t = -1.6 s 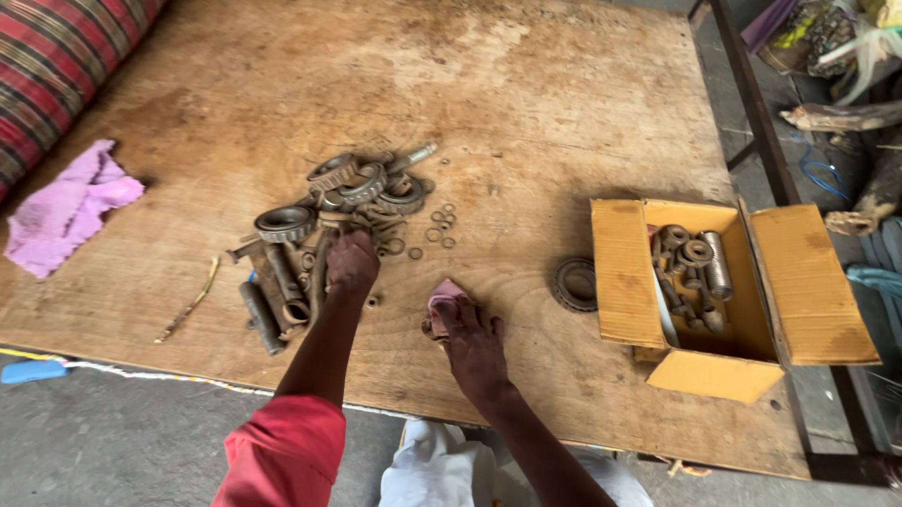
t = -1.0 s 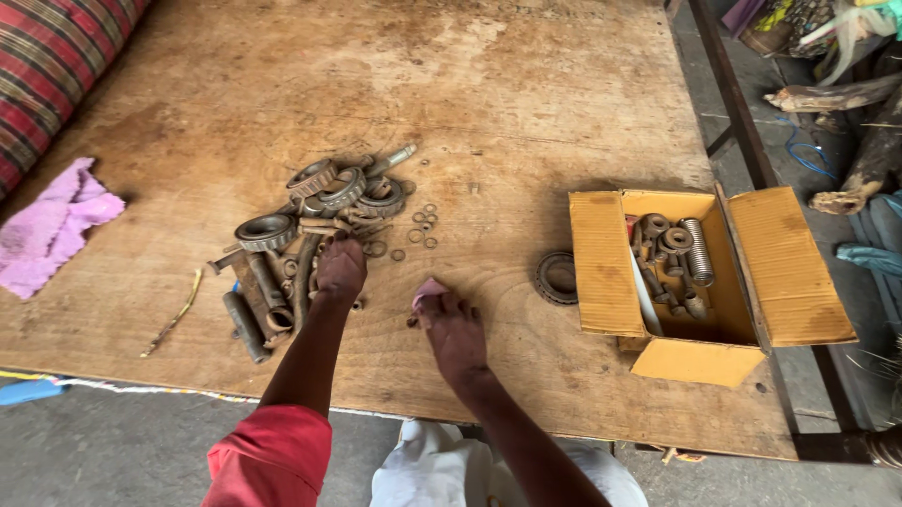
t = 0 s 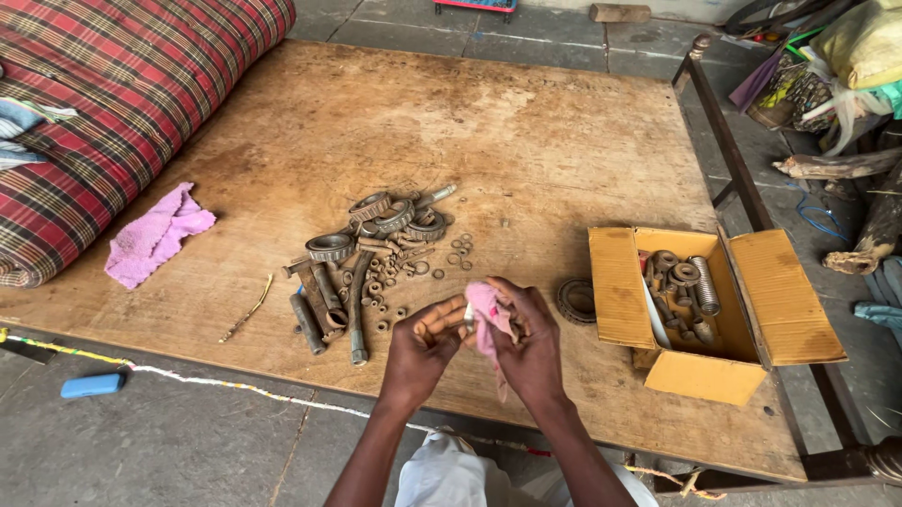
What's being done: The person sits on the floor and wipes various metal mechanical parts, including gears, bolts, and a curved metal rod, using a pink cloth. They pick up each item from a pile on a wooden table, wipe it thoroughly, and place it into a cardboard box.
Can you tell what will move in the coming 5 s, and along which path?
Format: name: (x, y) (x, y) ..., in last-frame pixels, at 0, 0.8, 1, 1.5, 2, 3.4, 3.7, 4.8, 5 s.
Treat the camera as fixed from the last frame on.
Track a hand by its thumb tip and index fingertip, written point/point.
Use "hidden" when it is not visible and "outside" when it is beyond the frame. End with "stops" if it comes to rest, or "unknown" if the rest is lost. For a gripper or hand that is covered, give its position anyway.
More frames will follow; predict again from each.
small pink cloth with red stripe: (486, 313) (470, 330) (470, 333) (486, 355) (479, 359) (496, 352) (496, 354) (462, 353) (479, 333)
short silver bolt: (467, 324) (461, 301) (458, 307) (448, 316) (430, 320) hidden hidden hidden hidden
left hand: (461, 336)/(466, 300) (451, 335)/(448, 293) (446, 327)/(455, 311) (446, 330)/(448, 315) (431, 329)/(433, 315) (463, 243)/(454, 247) (410, 261)/(405, 253) (462, 363)/(469, 354) (463, 365)/(468, 352)
right hand: (490, 319)/(491, 278) (480, 354)/(466, 319) (480, 355)/(467, 321) (486, 358)/(469, 332) (488, 367)/(470, 334) (504, 352)/(504, 326) (500, 354)/(502, 328) (476, 368)/(463, 340) (485, 356)/(472, 325)

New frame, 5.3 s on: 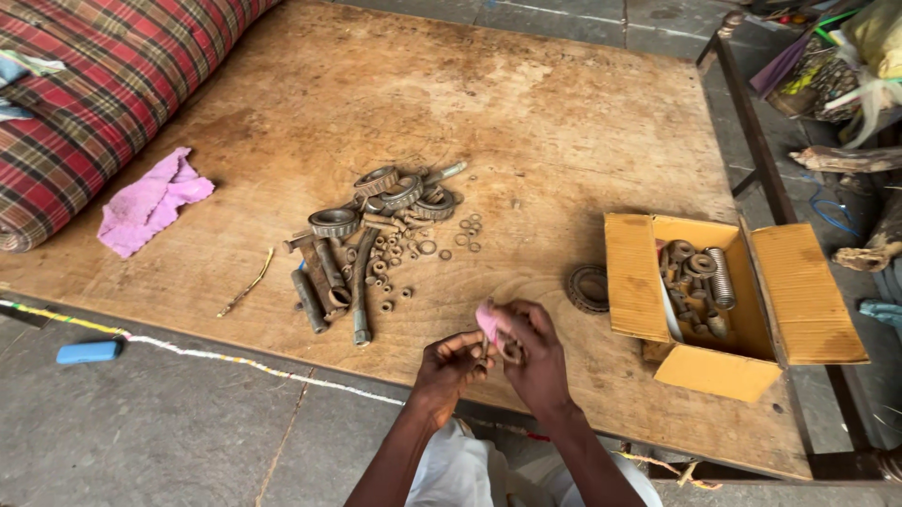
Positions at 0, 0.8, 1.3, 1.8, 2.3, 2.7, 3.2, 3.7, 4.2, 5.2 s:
small pink cloth with red stripe: (490, 323) (478, 362) (478, 336) (488, 347) (481, 321) (494, 393) (500, 373) (517, 372) stops
thin rusty bolt: (485, 346) (461, 310) (475, 316) (466, 324) (472, 337) (456, 304) (693, 298) hidden hidden hidden
curved hose with yellow stripe and metal ends: (369, 235) (369, 235) (369, 235) (369, 235) (369, 235) (369, 235) (369, 235) (369, 235) (373, 234) (376, 211)
left hand: (482, 351)/(491, 339) (466, 339)/(474, 329) (475, 345)/(483, 329) (475, 343)/(480, 333) (477, 345)/(485, 331) (466, 324)/(474, 313) (701, 319)/(682, 319) (419, 266)/(414, 268) (376, 288)/(364, 285) (376, 267)/(369, 258)
right hand: (499, 347)/(488, 313) (488, 375)/(478, 342) (490, 359)/(483, 323) (495, 360)/(493, 324) (485, 342)/(480, 310) (498, 393)/(490, 365) (516, 379)/(517, 355) (518, 372)/(523, 346) stops

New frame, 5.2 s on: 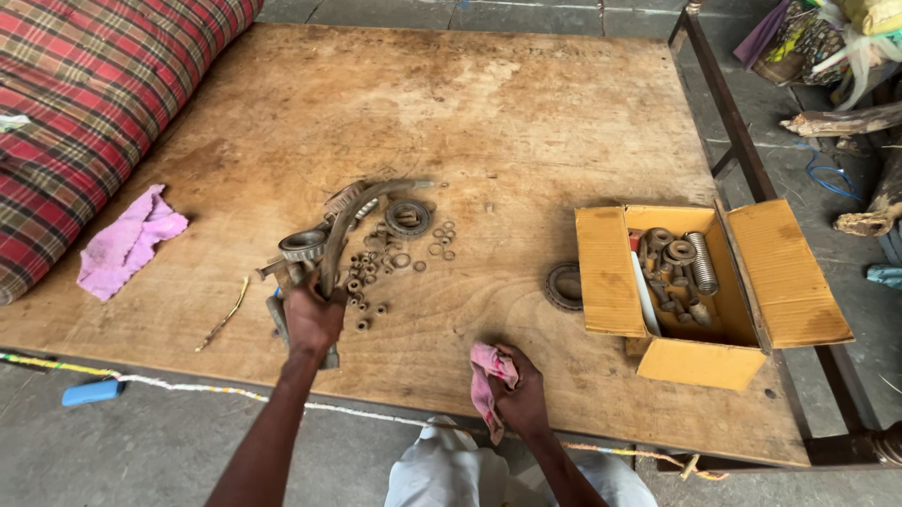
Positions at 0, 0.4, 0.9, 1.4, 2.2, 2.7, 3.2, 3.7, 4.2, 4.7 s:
small pink cloth with red stripe: (490, 377) (488, 371) (422, 393) (462, 372) (474, 370) (480, 368) (489, 305) (487, 299) (493, 247) (501, 245)
curved hose with yellow stripe and metal ends: (337, 237) (339, 252) (414, 311) (466, 294) (474, 278) (479, 264) (481, 282) (483, 306) (487, 304) (489, 343)
left hand: (342, 292)/(334, 283) (352, 285)/(342, 265) (411, 300)/(445, 315) (464, 291)/(497, 266) (466, 246)/(504, 223) (461, 238)/(497, 227) (474, 248)/(515, 248) (479, 261)/(509, 271) (484, 279)/(502, 274) (505, 287)/(529, 296)
right hand: (492, 374)/(495, 348) (490, 361)/(492, 338) (437, 404)/(422, 379) (482, 385)/(454, 364) (498, 381)/(476, 350) (496, 374)/(471, 344) (511, 327)/(484, 286) (512, 323)/(492, 278) (504, 273)/(483, 229) (520, 266)/(492, 229)

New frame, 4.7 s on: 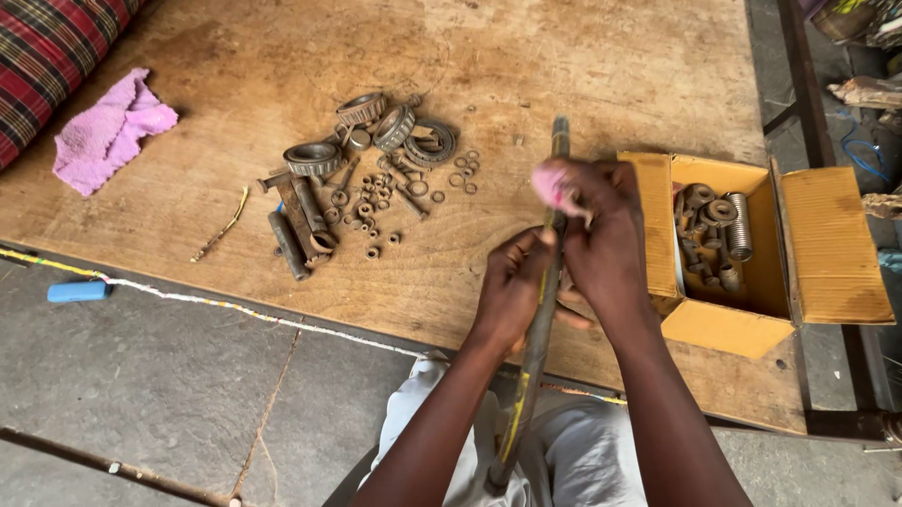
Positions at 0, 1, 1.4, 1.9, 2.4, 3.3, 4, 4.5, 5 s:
small pink cloth with red stripe: (557, 187) (553, 226) (590, 158) (563, 142) (575, 149) (513, 229) (549, 325) (535, 301) (584, 330)
curved hose with yellow stripe and metal ends: (544, 296) (513, 307) (496, 294) (482, 276) (502, 285) (527, 235) (507, 193) (504, 191) (472, 169)
left hand: (551, 236)/(573, 250) (526, 245)/(541, 268) (487, 244)/(533, 231) (467, 240)/(506, 251) (488, 240)/(536, 256) (484, 181)/(525, 172) (452, 127)/(483, 128) (488, 140)/(526, 158) (419, 85)/(469, 105)
right hand: (571, 215)/(551, 167) (563, 237)/(557, 186) (576, 168)/(585, 142) (545, 151)/(542, 149) (563, 160)/(555, 147) (532, 256)/(515, 221) (537, 359)/(531, 338) (537, 335)/(526, 305) (577, 350)/(560, 315)

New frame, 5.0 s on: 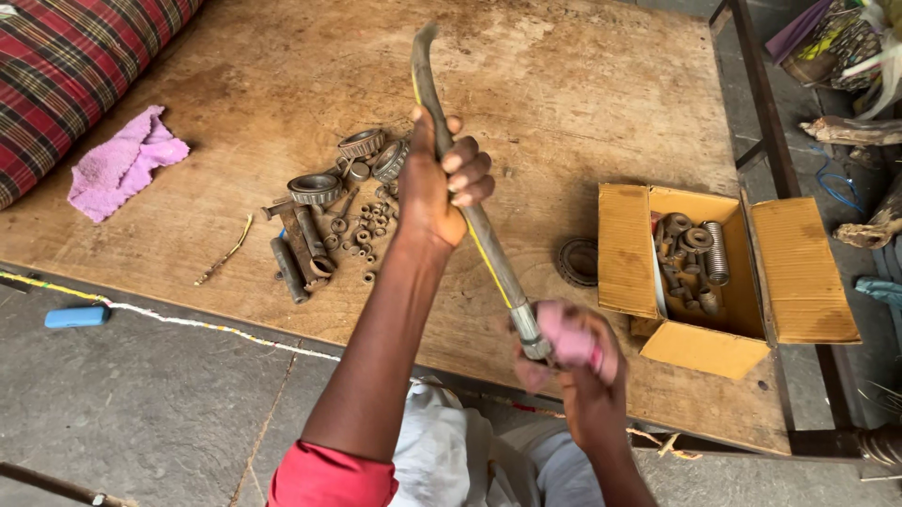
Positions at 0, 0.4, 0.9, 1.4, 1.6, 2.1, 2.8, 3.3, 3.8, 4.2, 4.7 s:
small pink cloth with red stripe: (567, 338) (503, 293) (494, 295) (561, 160) (524, 269) (546, 145) (518, 371) (490, 299) (496, 244) (539, 210) (573, 152)
curved hose with yellow stripe and metal ends: (461, 190) (469, 212) (482, 229) (513, 243) (492, 196) (495, 212) (473, 219) (490, 258) (481, 244) (508, 258) (522, 261)
left hand: (413, 116)/(458, 134) (455, 136)/(478, 193) (485, 187)/(512, 187) (529, 230)/(533, 200) (499, 224)/(495, 193) (498, 216)/(497, 187) (465, 221)/(476, 201) (484, 262)/(495, 242) (488, 250)/(505, 245) (486, 261)/(518, 235) (500, 274)/(522, 245)
right hand: (560, 357)/(544, 324) (517, 309)/(508, 277) (491, 309)/(499, 271) (553, 179)/(573, 137) (515, 286)/(526, 247) (535, 169)/(563, 126) (482, 374)/(495, 348) (512, 320)/(510, 281) (516, 261)/(526, 218) (533, 235)/(535, 193) (571, 172)/(554, 131)

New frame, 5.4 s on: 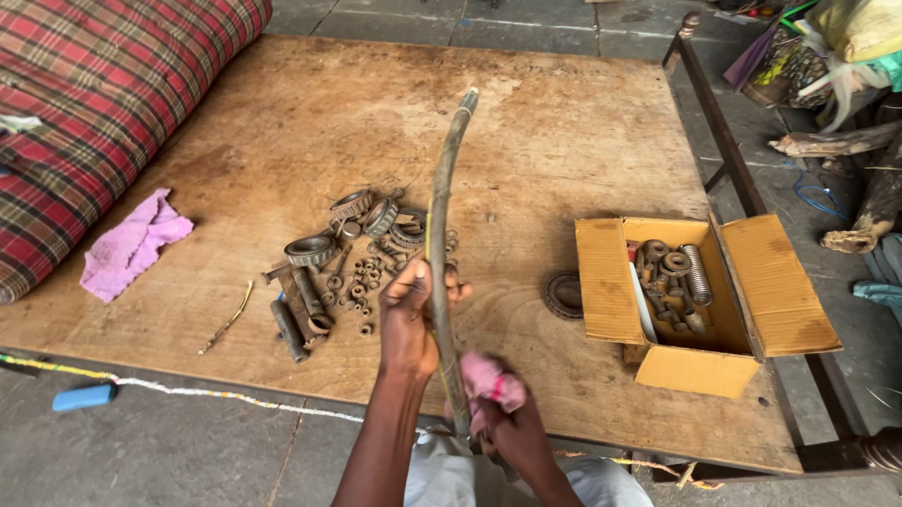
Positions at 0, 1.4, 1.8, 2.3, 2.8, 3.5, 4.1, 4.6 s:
small pink cloth with red stripe: (489, 384) (764, 364) (792, 366) (780, 349) (666, 306) (473, 350) (464, 339) (472, 357)
curved hose with yellow stripe and metal ends: (437, 268) (702, 278) (713, 300) (744, 306) (757, 300) stops
long rusty bolt: (391, 276) (391, 276) (391, 276) (391, 276) (391, 276) (388, 269) (477, 307) (472, 326)
left hand: (426, 264)/(442, 254) (706, 262)/(703, 271) (708, 264)/(680, 254) (746, 311)/(700, 281) (548, 269)/(554, 260) (406, 279)/(390, 272) (459, 344)/(467, 327) (459, 358)/(471, 344)
right hand: (482, 399)/(476, 378) (747, 371)/(774, 344) (777, 363)/(800, 351) (767, 355)/(793, 340) (666, 320)/(673, 300) (476, 352)/(489, 319) (487, 356)/(476, 318) (482, 375)/(469, 337)

